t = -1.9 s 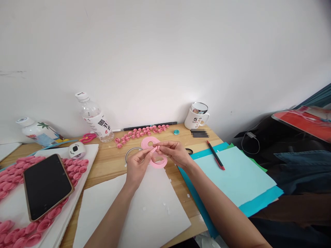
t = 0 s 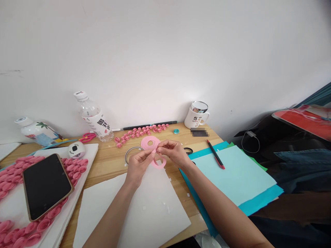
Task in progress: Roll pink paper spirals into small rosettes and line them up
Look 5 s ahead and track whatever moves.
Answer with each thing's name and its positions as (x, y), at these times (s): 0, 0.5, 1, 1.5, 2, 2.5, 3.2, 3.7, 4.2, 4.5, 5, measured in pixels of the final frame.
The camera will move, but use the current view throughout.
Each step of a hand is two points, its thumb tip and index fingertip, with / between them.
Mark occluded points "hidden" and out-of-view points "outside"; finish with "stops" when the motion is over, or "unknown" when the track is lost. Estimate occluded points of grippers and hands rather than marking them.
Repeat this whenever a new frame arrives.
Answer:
left hand: (160, 153)/(161, 152) (159, 152)/(161, 155) (157, 151)/(158, 158) (158, 152)/(160, 157) (158, 151)/(160, 155) (158, 151)/(160, 152) stops

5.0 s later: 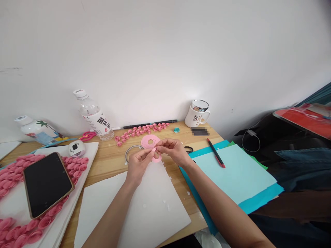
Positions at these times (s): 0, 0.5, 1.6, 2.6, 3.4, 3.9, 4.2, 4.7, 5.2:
pink paper spiral rosette: (156, 154) (156, 153) (154, 154) (154, 151) (156, 155) (152, 150) stops
left hand: (159, 151)/(162, 150) (159, 151)/(160, 150) (159, 151)/(160, 151) (156, 149)/(155, 150) (163, 155)/(159, 151) (154, 148)/(153, 151) (155, 148)/(155, 150) (154, 148)/(153, 146) (153, 148)/(151, 146)
right hand: (163, 148)/(161, 146) (163, 147)/(159, 145) (160, 154)/(161, 149) (161, 152)/(160, 145) (161, 151)/(161, 147) (156, 155)/(158, 155) (155, 155)/(153, 156) (158, 151)/(156, 151) (157, 148)/(156, 150)

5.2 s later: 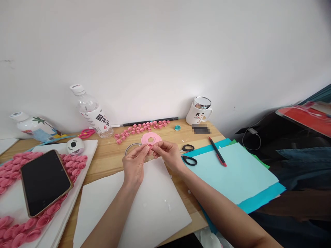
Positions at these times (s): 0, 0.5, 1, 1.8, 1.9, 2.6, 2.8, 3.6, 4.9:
pink paper spiral rosette: (151, 147) (151, 148) (152, 149) (153, 150) (153, 150) (152, 151) (154, 148) (151, 149) (128, 144)
left hand: (153, 147)/(152, 144) (154, 147)/(152, 144) (156, 148)/(154, 146) (159, 150)/(156, 145) (159, 150)/(157, 147) (158, 149)/(155, 145) (159, 149)/(156, 144) (155, 148)/(155, 145) (135, 143)/(135, 139)
right hand: (158, 147)/(156, 148) (156, 150)/(154, 149) (157, 149)/(157, 152) (160, 150)/(159, 153) (160, 150)/(159, 153) (158, 152)/(158, 155) (160, 149)/(160, 152) (158, 150)/(157, 151) (196, 155)/(186, 151)

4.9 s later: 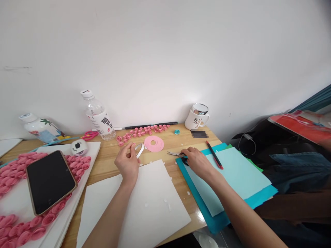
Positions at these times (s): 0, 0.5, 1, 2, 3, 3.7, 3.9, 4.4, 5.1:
pink paper spiral rosette: (132, 145) (129, 146) (129, 146) hidden hidden (140, 147) (144, 147) (147, 149) (150, 148)
black-handled scissors: (182, 156) (158, 157) (150, 156) (168, 140) (185, 156) stops
thin white tape roll: (138, 151) (136, 152) (136, 152) (137, 152) (129, 157) stops
left hand: (139, 145)/(138, 141) (136, 144)/(134, 141) (136, 144)/(135, 141) (136, 147)/(138, 143) (141, 150)/(143, 147) (145, 148)/(147, 144) (149, 147)/(150, 144) (152, 148)/(151, 145) (152, 147)/(152, 144)
right hand: (195, 158)/(186, 154) (161, 164)/(157, 145) (154, 162)/(150, 154) (174, 144)/(172, 143) (177, 153)/(177, 156) (179, 157)/(178, 161) (178, 157)/(179, 160) (177, 156)/(176, 158) (161, 148)/(160, 152)

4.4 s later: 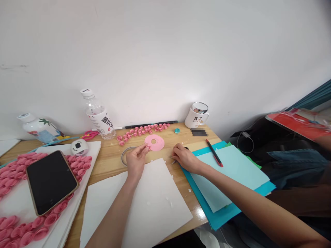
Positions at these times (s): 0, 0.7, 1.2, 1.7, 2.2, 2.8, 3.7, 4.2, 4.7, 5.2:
pink paper spiral rosette: (148, 147) (151, 147) (151, 147) (151, 147) (155, 149) stops
left hand: (153, 147)/(152, 144) (154, 145)/(154, 143) (155, 145)/(155, 144) (155, 146)/(155, 145) (159, 148)/(158, 146) stops
right hand: (178, 154)/(177, 157) (163, 147)/(162, 150) (161, 147)/(160, 152) (160, 149)/(163, 150) (164, 148)/(164, 152) (161, 150)/(161, 152) (162, 147)/(162, 142) (163, 145)/(165, 145) (162, 146)/(160, 150) (164, 145)/(163, 149)

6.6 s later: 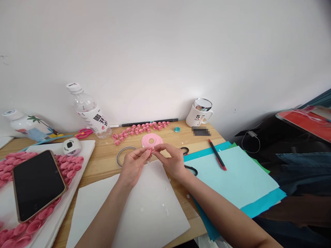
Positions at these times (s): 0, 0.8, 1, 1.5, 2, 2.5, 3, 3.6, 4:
pink paper spiral rosette: (152, 150) (149, 148) (150, 148) (151, 149) (157, 147) (166, 128) stops
left hand: (155, 151)/(156, 148) (155, 150)/(153, 146) (155, 150)/(154, 145) (155, 150)/(155, 147) (154, 150)/(154, 146) (148, 149)/(148, 145) (145, 150)/(146, 144) stops
right hand: (159, 151)/(158, 150) (156, 152)/(154, 149) (157, 151)/(154, 148) (157, 150)/(156, 150) (163, 143)/(162, 144) (168, 129)/(167, 130) (173, 127)/(169, 126) (172, 128)/(167, 130) (172, 129)/(168, 131)

